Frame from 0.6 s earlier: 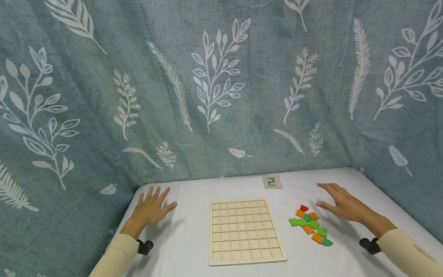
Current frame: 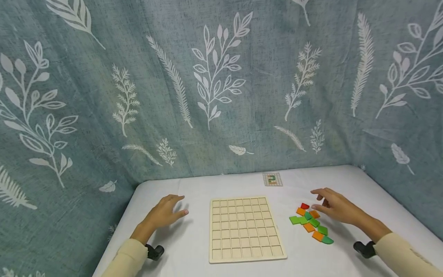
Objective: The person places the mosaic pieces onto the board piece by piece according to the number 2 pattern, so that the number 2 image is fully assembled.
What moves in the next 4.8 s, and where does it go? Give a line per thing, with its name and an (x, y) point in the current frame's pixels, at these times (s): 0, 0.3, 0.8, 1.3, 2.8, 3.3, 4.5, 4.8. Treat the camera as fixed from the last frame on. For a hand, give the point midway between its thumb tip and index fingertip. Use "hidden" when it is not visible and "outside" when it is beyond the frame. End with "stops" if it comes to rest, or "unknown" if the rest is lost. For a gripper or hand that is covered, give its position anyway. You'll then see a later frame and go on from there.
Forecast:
dark green rounded mosaic piece: (308, 216) (308, 216) (307, 216) (305, 215) (306, 212) (307, 212) (302, 207) (298, 205)
left hand: (193, 201) (204, 206) (219, 216) (219, 216) unknown
right hand: (312, 198) (309, 208) (307, 216) (307, 214) (307, 212) (307, 212) (298, 210) (294, 207)

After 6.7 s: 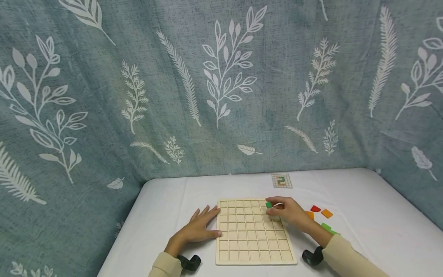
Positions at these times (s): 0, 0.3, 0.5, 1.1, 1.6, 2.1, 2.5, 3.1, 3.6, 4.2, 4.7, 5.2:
dark green rounded mosaic piece: (269, 205) (267, 204) (263, 204) (257, 206) (256, 208) stops
right hand: (269, 202) (267, 201) (265, 201) (259, 204) (259, 205) (258, 207) (258, 208) (258, 208) (260, 207) (282, 201) (294, 210) (297, 212)

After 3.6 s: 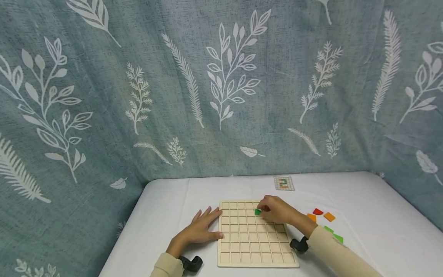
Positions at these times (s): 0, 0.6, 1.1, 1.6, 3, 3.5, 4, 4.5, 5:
light green square mosaic piece: hidden (302, 225) (302, 225) (302, 225) (301, 224) (301, 224) (299, 220) (293, 221) (284, 219)
right hand: (263, 210) (284, 203) (297, 213) (300, 215) (299, 223) (299, 222) (297, 218) (292, 219) (284, 216)

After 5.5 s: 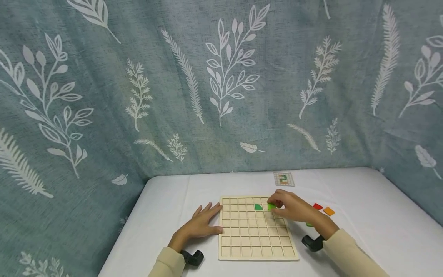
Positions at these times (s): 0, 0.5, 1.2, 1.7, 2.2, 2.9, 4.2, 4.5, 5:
light green square mosaic piece: (271, 207) (259, 204) (250, 203) stops
right hand: (273, 205) (260, 202) (252, 202) (251, 205) (251, 205) (251, 206) (306, 202) (319, 202) (328, 206)

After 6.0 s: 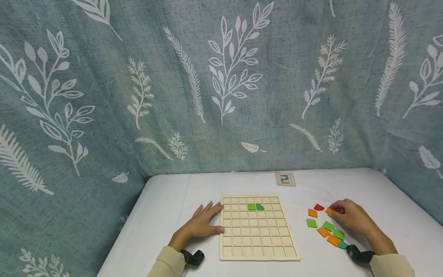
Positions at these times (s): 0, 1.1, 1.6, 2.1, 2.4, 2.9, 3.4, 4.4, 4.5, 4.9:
orange square mosaic piece: (330, 210) (332, 210) (332, 207) (327, 206) (318, 205) (293, 204) (272, 201) (243, 202) stops
right hand: (331, 209) (331, 208) (330, 206) (326, 204) (314, 204) (293, 202) (274, 200) (247, 200) stops

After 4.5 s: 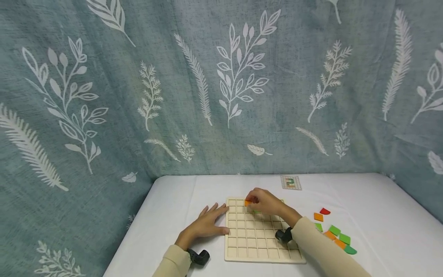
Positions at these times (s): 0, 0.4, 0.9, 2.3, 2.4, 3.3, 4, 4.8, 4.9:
right hand: (251, 202) (250, 205) (250, 207) (250, 207) (250, 208) (255, 200) (284, 202) (310, 214) (312, 215)

